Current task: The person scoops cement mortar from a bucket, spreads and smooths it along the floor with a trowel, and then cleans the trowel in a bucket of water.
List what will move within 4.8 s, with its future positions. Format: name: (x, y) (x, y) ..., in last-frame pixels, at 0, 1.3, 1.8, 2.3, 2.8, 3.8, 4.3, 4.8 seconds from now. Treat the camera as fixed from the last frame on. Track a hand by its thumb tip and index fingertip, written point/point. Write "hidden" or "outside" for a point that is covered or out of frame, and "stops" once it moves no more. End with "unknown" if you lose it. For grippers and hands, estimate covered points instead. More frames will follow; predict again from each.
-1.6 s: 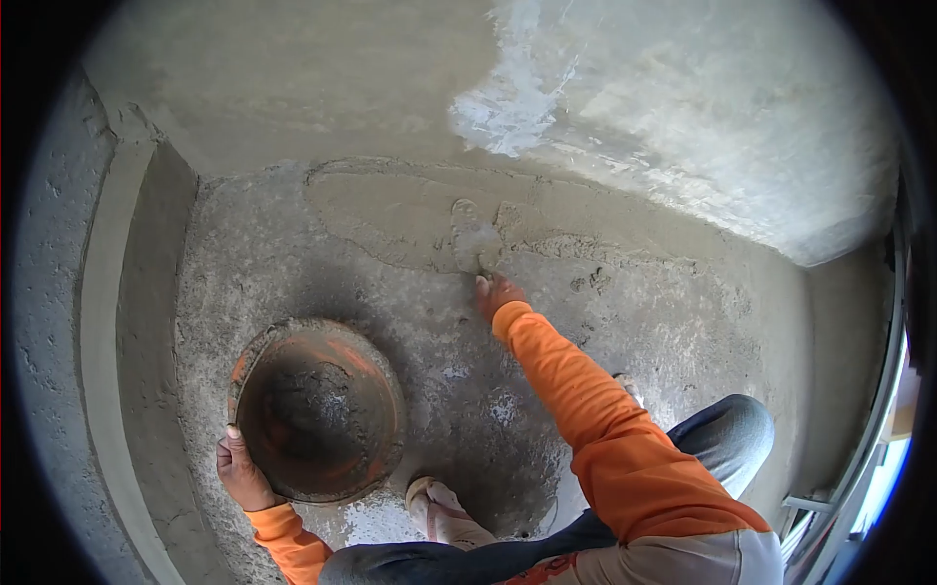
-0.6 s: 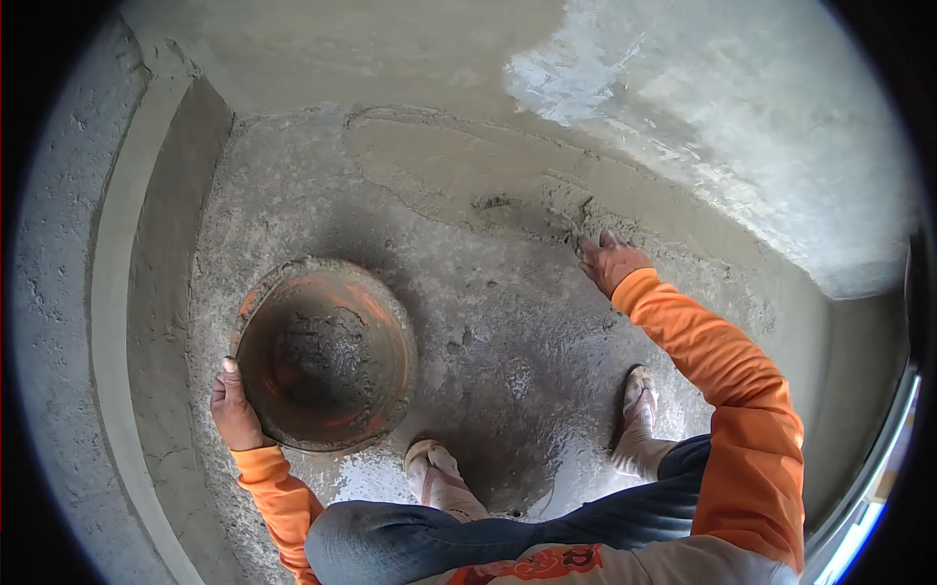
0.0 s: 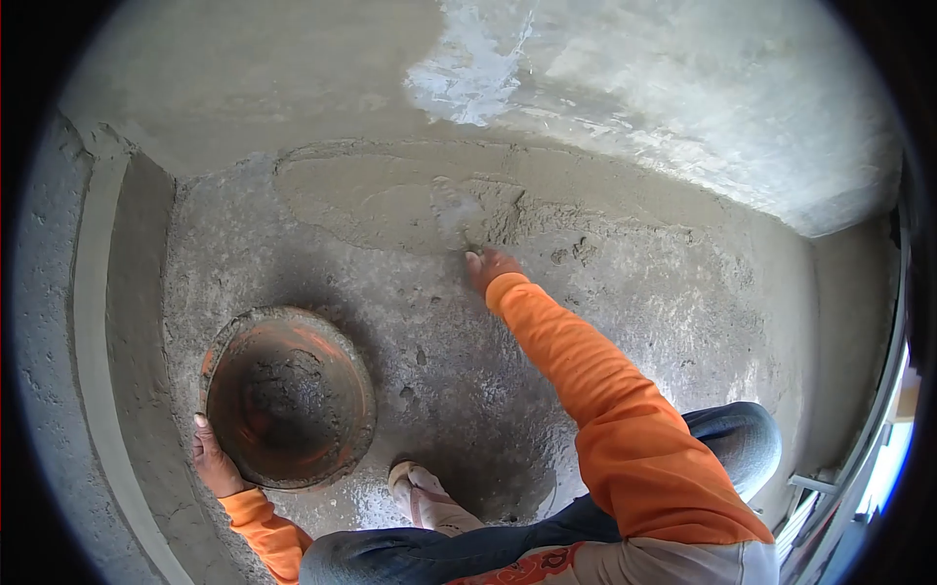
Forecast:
orange mortar bucket: (288, 398) (310, 408) (462, 372) (569, 359) (608, 324) (682, 311) (716, 320) (725, 327)
wooden-handled steel trowel: (464, 230) (323, 416) (442, 412) (555, 396) (711, 344) (737, 296) (703, 304) (681, 328)
left hand: (197, 418)/(209, 411) (211, 410)/(229, 417) (411, 337)/(386, 355) (538, 325)/(511, 346) (618, 268)/(590, 271) (693, 261)/(684, 276) (725, 283)/(713, 293) (730, 295)/(723, 303)
right hand: (472, 257)/(488, 254) (364, 441)/(355, 417) (509, 381)/(503, 358) (565, 419)/(558, 413) (722, 369)/(701, 370) (729, 321)/(729, 317) (698, 345)/(693, 336) (684, 358)/(677, 352)

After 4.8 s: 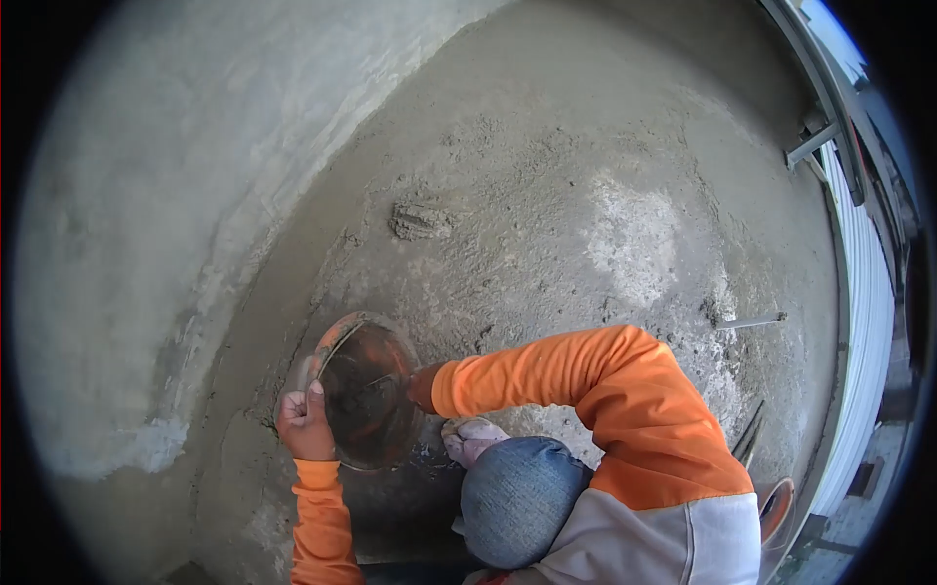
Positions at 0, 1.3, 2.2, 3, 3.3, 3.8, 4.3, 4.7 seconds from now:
orange mortar bucket: (362, 392) (321, 391) (311, 389) (322, 399) (286, 457) (273, 579) outside hidden
wooden-handled steel trowel: (387, 382) (337, 430) (347, 368) (371, 430) (397, 270) (436, 198) (428, 204) (416, 275)
left hand: (309, 384)/(310, 408) (268, 422)/(278, 438) (253, 403)/(266, 419) (306, 409)/(305, 427) (225, 497)/(237, 490) outside (265, 581)/outside outside
right hand: (422, 399)/(418, 393) (356, 434)/(365, 445) (397, 373)/(384, 352) (384, 418)/(386, 433) (434, 299)/(433, 289) (453, 214)/(465, 210) (441, 221)/(457, 217) (433, 276)/(451, 291)

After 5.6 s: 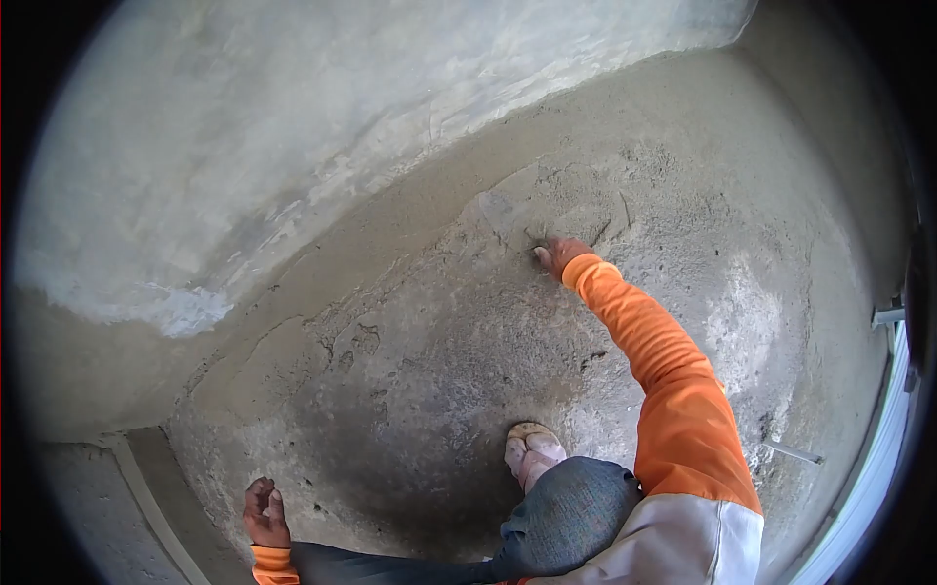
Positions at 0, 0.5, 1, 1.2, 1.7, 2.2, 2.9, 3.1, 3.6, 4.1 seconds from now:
wooden-handled steel trowel: (521, 230) (543, 192) (637, 252) (568, 249) (490, 212) (403, 279) (460, 257) (472, 246) (454, 339) (456, 247)
left hand: (276, 499)/(265, 486) (361, 515)/(348, 503) (377, 522)/(361, 503) (390, 513)/(375, 491) (379, 536)/(365, 514) (387, 539)/(376, 516) (384, 531)/(372, 508) (387, 529)/(375, 508) (388, 528)/(375, 506) (383, 535)/(370, 513)
right hand: (538, 249)/(552, 248) (554, 210)/(569, 212) (642, 254)/(632, 274) (572, 257)/(563, 276) (494, 230)/(502, 244) (426, 305)/(446, 291) (489, 298)/(498, 283) (512, 272)/(509, 251) (503, 364)/(494, 343) (479, 277)/(496, 265)

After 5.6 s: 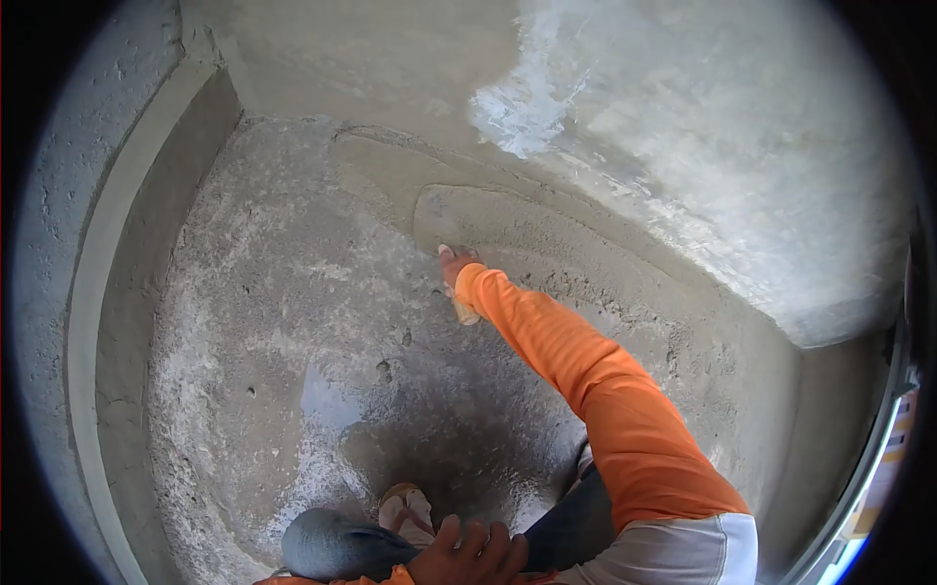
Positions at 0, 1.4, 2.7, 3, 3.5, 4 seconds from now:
wooden-handled steel trowel: (441, 234) (477, 262) (388, 189) (351, 169) (437, 174) (578, 256)
left hand: (510, 578)/(510, 543) (426, 572)/(431, 541) unknown
right hand: (449, 250)/(456, 262) (510, 279)/(514, 256) (380, 212)/(397, 213) (351, 181)/(357, 192) (434, 218)/(439, 202) (576, 266)/(567, 275)

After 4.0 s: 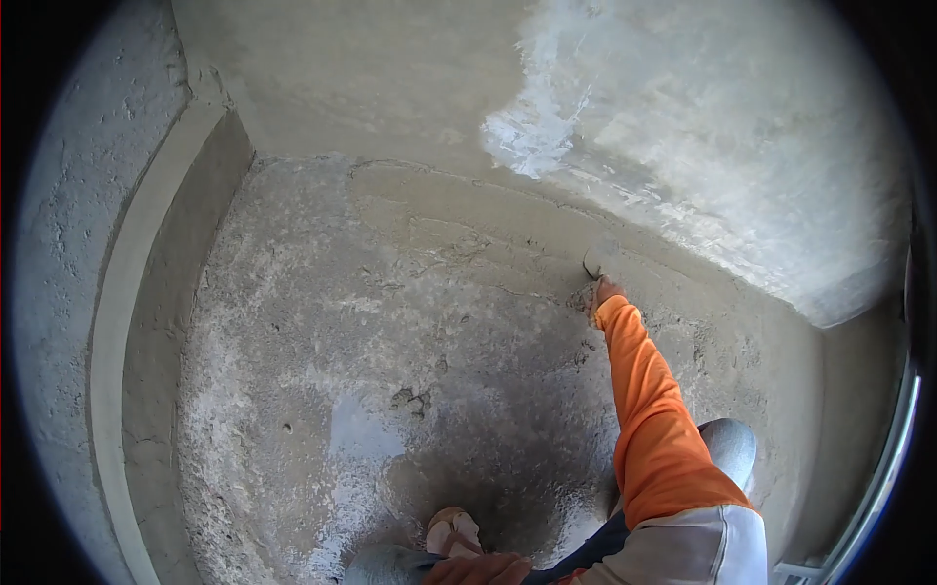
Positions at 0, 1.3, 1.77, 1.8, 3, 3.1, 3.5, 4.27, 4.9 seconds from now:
wooden-handled steel trowel: (599, 268) (380, 223) (530, 278) (521, 279) (479, 228) (476, 238) (467, 252) (434, 310) (474, 239)
right hand: (598, 277)/(590, 287) (385, 236)/(393, 241) (529, 290)/(529, 300) (519, 291)/(520, 301) (505, 273)/(502, 246) (504, 273)/(501, 247) (505, 278)/(498, 253) (479, 344)/(470, 315) (509, 262)/(507, 249)

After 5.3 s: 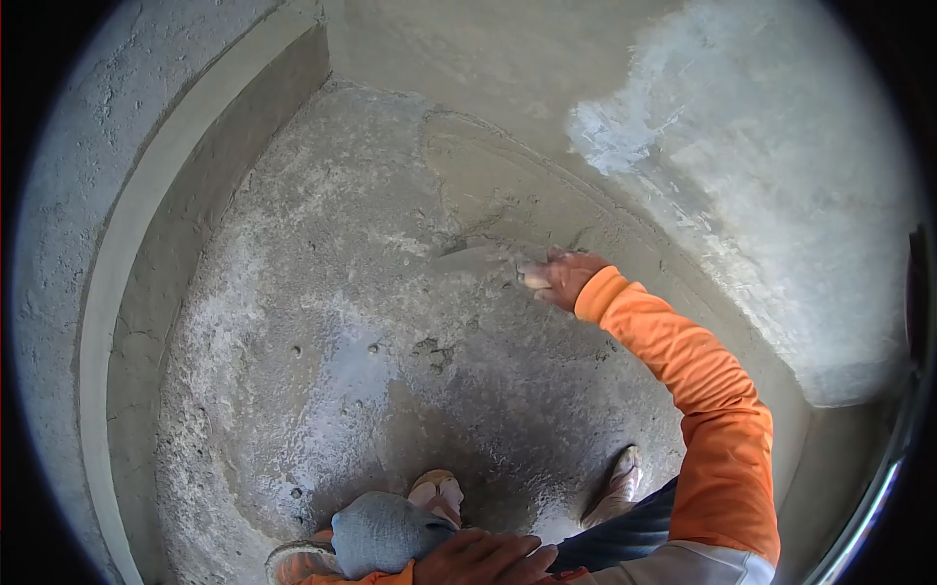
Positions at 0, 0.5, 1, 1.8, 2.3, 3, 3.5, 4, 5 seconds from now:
wooden-handled steel trowel: (495, 265) (567, 229) (535, 263) (444, 169) (620, 255) (623, 277) (515, 229) (600, 248) (656, 268)
left hand: outside/(561, 564) outside/(549, 564) outside/(551, 559) (534, 573)/(557, 544) (515, 576)/(538, 547) (531, 581)/(538, 559) (545, 582)/(547, 568) (567, 582)/(574, 560) (647, 458)/(642, 423)
right hand: (549, 276)/(535, 258) (599, 261)/(602, 243) (589, 291)/(580, 264) (446, 196)/(456, 193) (601, 268)/(609, 271) (620, 288)/(619, 301) (525, 258)/(534, 259) (605, 271)/(611, 277) (655, 282)/(655, 286)

